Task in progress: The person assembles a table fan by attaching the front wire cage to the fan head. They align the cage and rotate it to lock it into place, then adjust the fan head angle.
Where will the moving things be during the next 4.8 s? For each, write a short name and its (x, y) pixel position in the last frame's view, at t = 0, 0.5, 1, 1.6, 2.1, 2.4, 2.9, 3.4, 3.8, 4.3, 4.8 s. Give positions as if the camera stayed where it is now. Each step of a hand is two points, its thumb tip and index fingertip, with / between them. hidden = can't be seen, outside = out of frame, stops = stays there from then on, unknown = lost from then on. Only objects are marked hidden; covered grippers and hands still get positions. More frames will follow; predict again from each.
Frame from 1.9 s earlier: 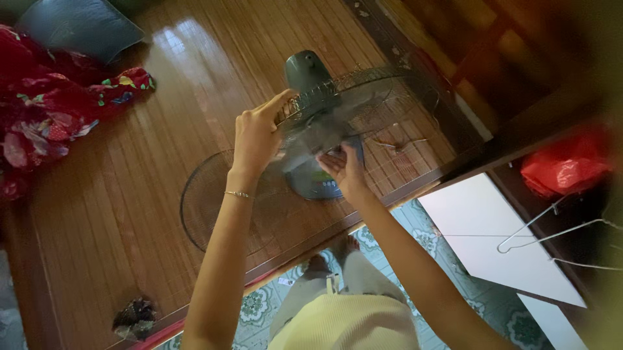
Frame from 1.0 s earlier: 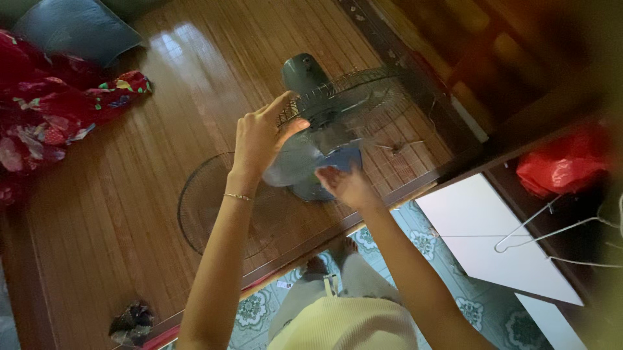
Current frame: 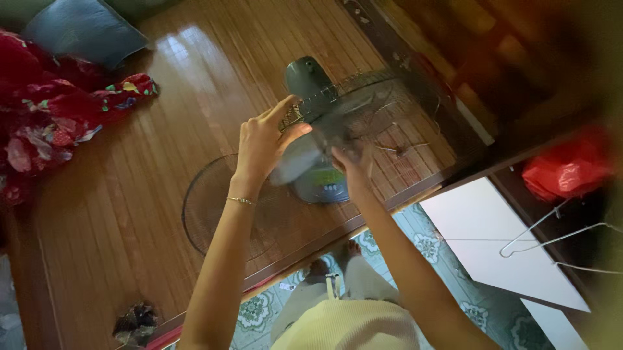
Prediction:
left hand: (313, 129)/(296, 98) (309, 130)/(293, 100) (309, 126)/(293, 95) (309, 128)/(293, 100) (307, 130)/(291, 101) (308, 130)/(292, 100) (301, 130)/(292, 111) (299, 134)/(293, 115) (300, 134)/(292, 112) (304, 116)/(297, 98) (308, 185)/(308, 179)
right hand: (341, 148)/(354, 140) (346, 143)/(329, 155) (344, 140)/(328, 151) (348, 142)/(329, 154) (357, 146)/(343, 156) (349, 149)/(334, 153) (352, 148)/(332, 156) (352, 146)/(330, 161) (362, 152)/(353, 146) (348, 141)/(347, 137) (349, 147)/(349, 143)

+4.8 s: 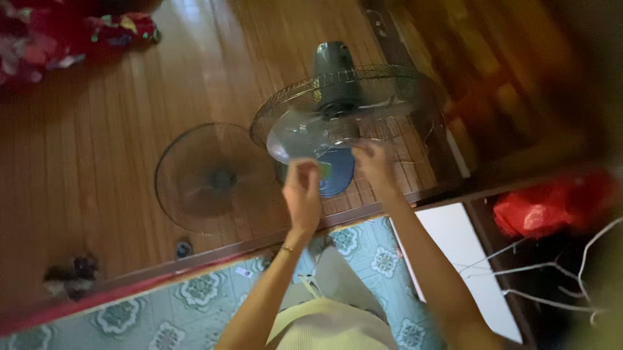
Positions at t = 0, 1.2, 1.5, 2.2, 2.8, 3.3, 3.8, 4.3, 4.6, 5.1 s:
translucent plastic fan blade: (339, 132) (337, 130) (333, 131) (339, 153) (333, 164) (340, 155) (340, 161) (334, 160) (342, 156) (340, 149)
left hand: (313, 171)/(314, 165) (354, 136)/(330, 142) (347, 136)/(327, 147) (355, 160)/(328, 162) (345, 171)/(325, 166) (353, 165)/(332, 158) (353, 163)/(325, 156) (344, 164)/(337, 163) (346, 161)/(327, 153) (349, 157)/(326, 146)
right hand: (356, 148)/(356, 145) (357, 80)/(361, 74) (358, 82)/(362, 73) (357, 81)/(360, 69) (359, 80)/(361, 67) (360, 85)/(362, 69) (359, 88)/(362, 69) (361, 88)/(365, 69) (359, 89)/(365, 69) (362, 82)/(362, 66)

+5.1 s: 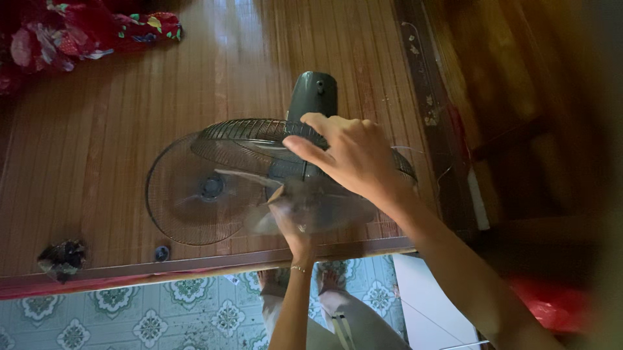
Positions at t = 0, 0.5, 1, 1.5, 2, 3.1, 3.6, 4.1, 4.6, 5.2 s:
translucent plastic fan blade: (299, 192) (298, 181) (297, 173) (298, 169) (300, 164) (295, 170) (290, 178) (299, 168) stops
left hand: (307, 202)/(284, 186) (318, 196)/(285, 189) (316, 188)/(290, 189) (314, 186)/(286, 185) (276, 173)/(320, 183) (298, 183)/(301, 191) (292, 186)/(282, 186) (305, 195)/(289, 190) (311, 186)/(282, 184) (310, 186)/(281, 173)
right hand: (290, 145)/(308, 120) (376, 166)/(374, 136) (372, 170)/(369, 141) (373, 165)/(370, 141) (369, 164)/(365, 138) (362, 169)/(359, 144) (363, 170)/(360, 145) (366, 167)/(363, 141) (327, 159)/(323, 118) (321, 143)/(320, 118)

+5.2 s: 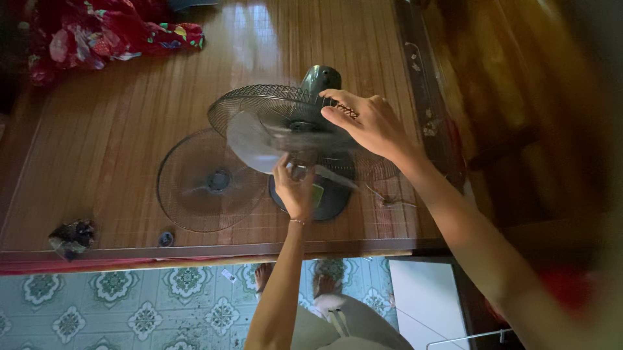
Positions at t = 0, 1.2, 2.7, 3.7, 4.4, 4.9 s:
left hand: (314, 166)/(288, 153) (286, 181)/(294, 187) (314, 179)/(304, 169) (323, 180)/(297, 163) (312, 165)/(286, 160) (289, 161)/(314, 165)

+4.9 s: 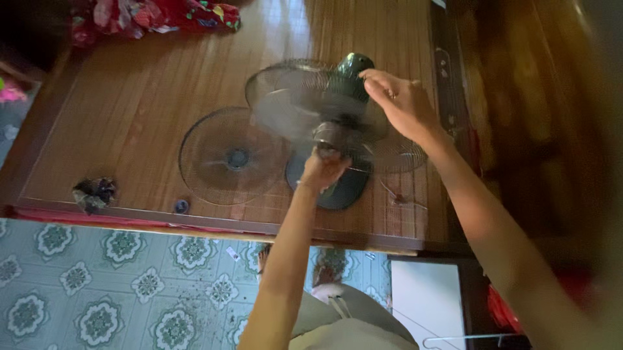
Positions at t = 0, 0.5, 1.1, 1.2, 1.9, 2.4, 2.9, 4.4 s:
translucent plastic fan blade: (330, 136) (326, 134) (325, 136) (322, 135) (325, 131) (326, 133) (329, 134) (343, 126)
left hand: (314, 144)/(338, 152) (336, 149)/(315, 143) (329, 140)/(318, 139) (329, 142)/(316, 142) (333, 140)/(314, 139) (324, 140)/(316, 140) (343, 146)/(319, 138) (332, 65)/(346, 51)
right hand: (367, 81)/(364, 72) (365, 78)/(362, 69) (367, 82)/(366, 74) (365, 81)/(364, 73) (366, 83)/(364, 75) (367, 87)/(365, 76) (375, 87)/(373, 72) (337, 129)/(359, 135)

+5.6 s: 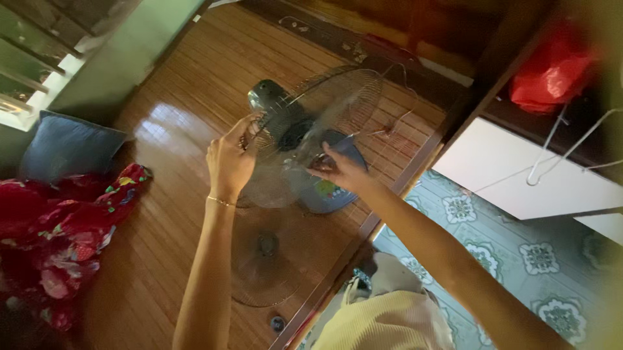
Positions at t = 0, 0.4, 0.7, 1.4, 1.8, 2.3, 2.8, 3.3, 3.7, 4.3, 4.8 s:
left hand: (250, 131)/(258, 114) (257, 141)/(261, 116) (258, 142)/(258, 117) (251, 135)/(253, 115) (253, 129)/(259, 112) (248, 125)/(252, 113) (266, 127)/(255, 114) stops
right hand: (328, 141)/(319, 151) (305, 169)/(315, 149) (323, 167)/(325, 170) (312, 148)/(318, 146) (302, 168)/(318, 142) (311, 182)/(296, 171) (327, 155)/(324, 161) (331, 147)/(319, 169) (317, 163)/(323, 169) (321, 162)/(322, 169) (336, 151)/(323, 164)

